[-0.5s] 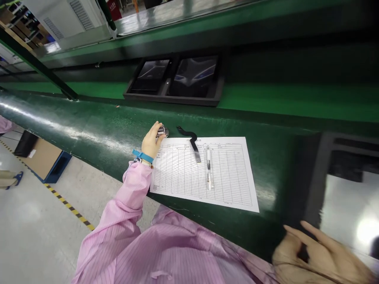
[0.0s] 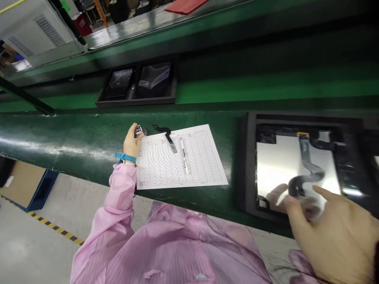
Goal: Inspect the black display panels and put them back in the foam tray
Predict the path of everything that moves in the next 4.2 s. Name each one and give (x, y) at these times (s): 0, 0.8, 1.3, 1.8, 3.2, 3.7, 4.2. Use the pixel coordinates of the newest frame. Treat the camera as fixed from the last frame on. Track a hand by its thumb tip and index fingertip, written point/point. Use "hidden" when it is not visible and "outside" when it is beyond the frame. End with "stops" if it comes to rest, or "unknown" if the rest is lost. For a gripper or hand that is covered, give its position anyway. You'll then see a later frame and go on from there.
black display panel with clear film: (299, 170) (283, 163) (310, 166) hidden (218, 166) (237, 168) (217, 158)
left hand: (140, 135)/(135, 124) (237, 204)/(240, 184) (253, 213)/(261, 194) unknown
right hand: (287, 196)/(305, 185) (313, 181)/(354, 179) (341, 179)/(360, 186) unknown

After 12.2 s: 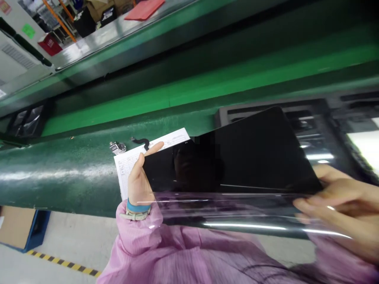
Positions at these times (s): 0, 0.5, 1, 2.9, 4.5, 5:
black display panel with clear film: (228, 170) (281, 206) (294, 219) (295, 210) (296, 182) (310, 155)
left hand: (145, 151)/(162, 144) (188, 157)/(204, 156) (191, 162)/(212, 161) (187, 162)/(209, 160) (173, 152)/(188, 142) (194, 160)/(203, 150)
right hand: (286, 202)/(308, 208) (352, 270)/outside outside unknown

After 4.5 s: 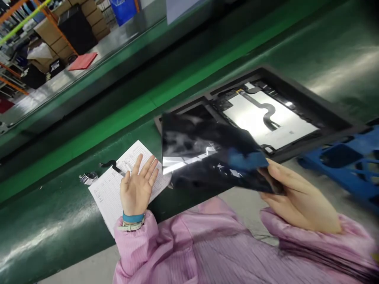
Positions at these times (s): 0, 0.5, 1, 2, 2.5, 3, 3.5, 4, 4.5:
black display panel with clear film: (210, 156) (208, 137) (208, 135) (211, 125) (207, 140) (173, 138) stops
black display panel with clear film: (198, 113) hidden hidden (190, 149) (117, 173) (118, 155) (122, 152) (113, 157) (101, 160)
left hand: (129, 167)/(142, 155) (149, 167)/(157, 156) (169, 170)/(175, 158) (183, 151)/(171, 142) (111, 188)/(103, 187) (125, 170)/(117, 171) (120, 159)/(127, 157) (108, 165)/(114, 162) (98, 175)/(106, 157)
right hand: (261, 172)/(257, 165) (218, 162)/(226, 164) (218, 155)/(221, 159) (233, 150)/(236, 148) (223, 170)/(226, 169) (171, 193)/(165, 174) (142, 155)/(145, 156) (131, 137)/(131, 138) (132, 159)/(136, 152)

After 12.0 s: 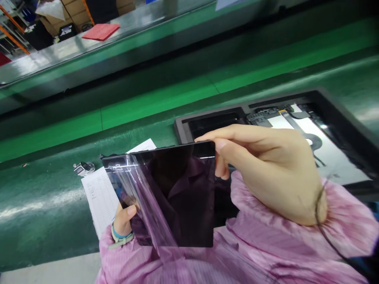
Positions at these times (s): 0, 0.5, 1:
right hand: (215, 139)/(197, 144) (221, 150)/(201, 150) (214, 144)/(202, 152)

